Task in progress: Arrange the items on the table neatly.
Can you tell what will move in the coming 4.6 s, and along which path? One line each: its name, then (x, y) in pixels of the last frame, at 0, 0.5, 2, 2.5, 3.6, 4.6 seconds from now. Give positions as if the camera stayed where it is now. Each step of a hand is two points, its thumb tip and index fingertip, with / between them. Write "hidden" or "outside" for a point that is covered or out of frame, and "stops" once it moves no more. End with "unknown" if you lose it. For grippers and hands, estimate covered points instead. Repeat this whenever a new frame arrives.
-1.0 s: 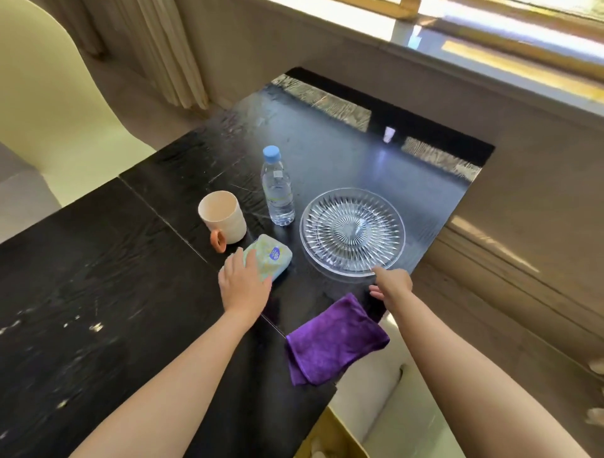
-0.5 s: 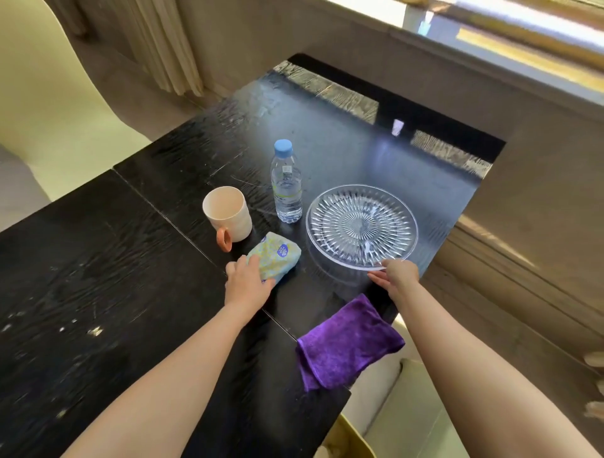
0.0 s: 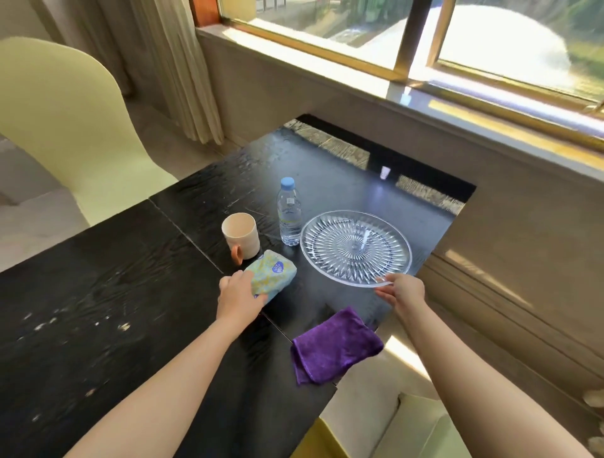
clear glass plate: (356, 247) (256, 261) outside outside stops
green and blue tissue pack: (270, 275) (153, 339) outside outside (106, 360) outside
cream mug with orange handle: (241, 237) (241, 237) (241, 237) (241, 237) (241, 233) (67, 339)
left hand: (264, 292)/(252, 284) (144, 383)/(119, 382) outside outside (70, 366)/(60, 368) outside
right hand: (388, 282)/(384, 279) (321, 293)/(312, 286) outside outside (231, 249)/(246, 257) (115, 346)/(121, 358)

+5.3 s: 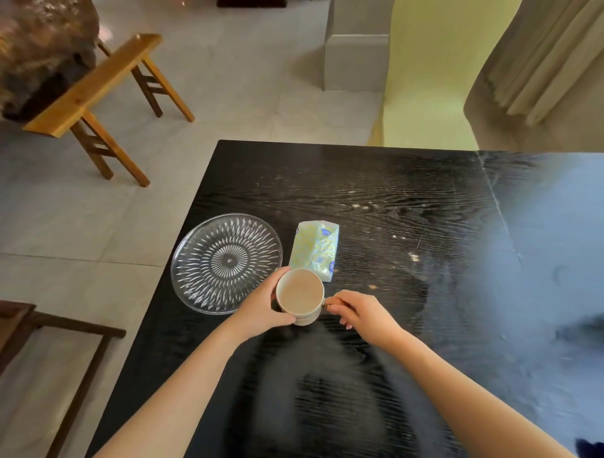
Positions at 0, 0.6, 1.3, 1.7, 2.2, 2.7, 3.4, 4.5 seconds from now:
water bottle with blue cap: outside outside outside outside outside outside (417, 222) (378, 257)
left hand: (297, 322)/(296, 268) (349, 280)/(352, 245) outside outside outside outside (385, 243)/(370, 215) (298, 321)/(291, 281)
right hand: (332, 305)/(328, 310) (394, 305)/(393, 290) outside outside outside outside (433, 229)/(441, 199) (366, 272)/(388, 245)

